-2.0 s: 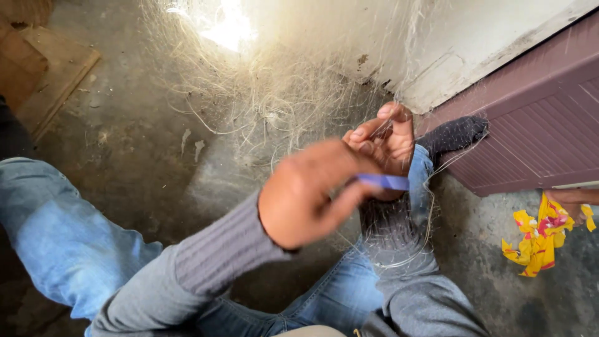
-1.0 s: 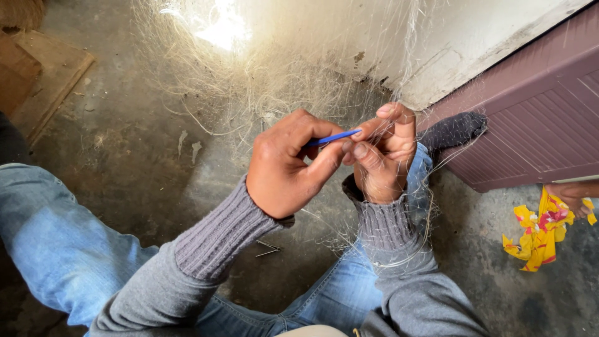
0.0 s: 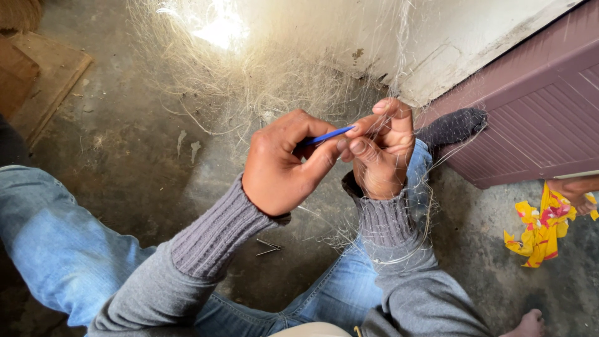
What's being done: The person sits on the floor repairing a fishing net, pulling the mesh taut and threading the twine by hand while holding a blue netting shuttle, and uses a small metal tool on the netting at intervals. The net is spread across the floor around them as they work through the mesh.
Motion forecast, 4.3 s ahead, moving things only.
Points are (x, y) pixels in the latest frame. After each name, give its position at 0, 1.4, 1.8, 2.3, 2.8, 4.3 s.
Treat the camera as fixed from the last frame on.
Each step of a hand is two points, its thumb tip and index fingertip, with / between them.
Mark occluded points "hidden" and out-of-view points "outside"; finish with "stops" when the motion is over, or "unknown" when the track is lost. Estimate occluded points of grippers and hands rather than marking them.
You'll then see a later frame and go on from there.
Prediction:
blue plastic netting shuttle: (321, 139) (284, 167) (270, 176) (260, 175) (251, 174) (333, 124)
left hand: (342, 139)/(340, 145) (287, 176)/(287, 186) (275, 185)/(268, 199) (262, 183)/(258, 195) (255, 183)/(244, 195) (322, 126)/(329, 115)
right hand: (355, 143)/(380, 110) (368, 137)/(386, 104) (366, 136)/(384, 105) (367, 137)/(385, 104) (369, 136)/(388, 103) (363, 140)/(386, 108)

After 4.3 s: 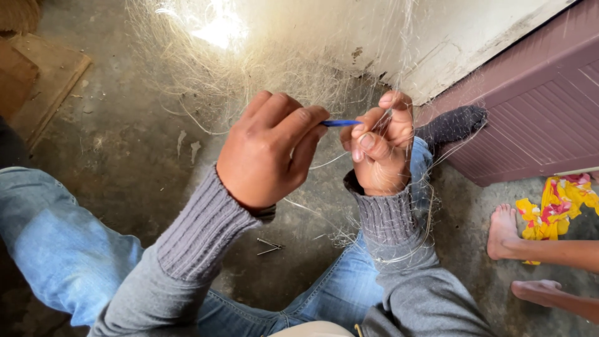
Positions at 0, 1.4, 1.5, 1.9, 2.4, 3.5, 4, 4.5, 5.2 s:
blue plastic netting shuttle: (331, 123) (377, 204) (358, 187) (346, 154) (344, 202) (336, 203) (325, 209) (326, 194) (323, 142)
left hand: (320, 125)/(327, 114) (360, 210)/(369, 195) (360, 195)/(362, 183) (341, 165)/(345, 154) (339, 208)/(359, 178) (320, 204)/(338, 196) (310, 217)/(338, 204) (336, 213)/(342, 191) (310, 152)/(327, 132)
right hand: (362, 139)/(384, 106) (367, 139)/(391, 107) (372, 140)/(398, 102) (375, 141)/(401, 102) (364, 148)/(383, 109) (368, 145)/(385, 111) (360, 153)/(378, 111) (360, 169)/(381, 113) (362, 182)/(380, 111)

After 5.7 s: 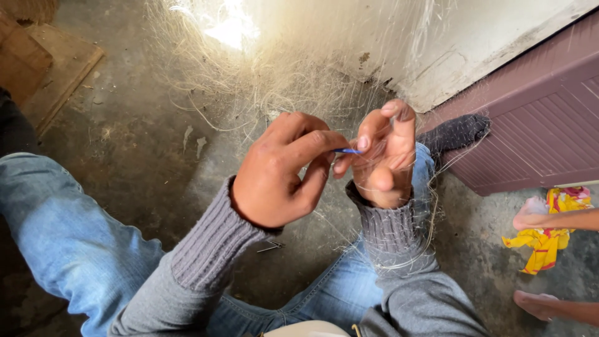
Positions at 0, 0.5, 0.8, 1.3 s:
blue plastic netting shuttle: (337, 151) (346, 168) (350, 170) (349, 213)
left hand: (318, 153)/(347, 144) (345, 170)/(355, 156) (336, 190)/(360, 186) (334, 241)/(347, 234)
right hand: (384, 182)/(387, 113) (423, 145)/(372, 118) (422, 147)/(391, 113) (443, 146)/(412, 109)

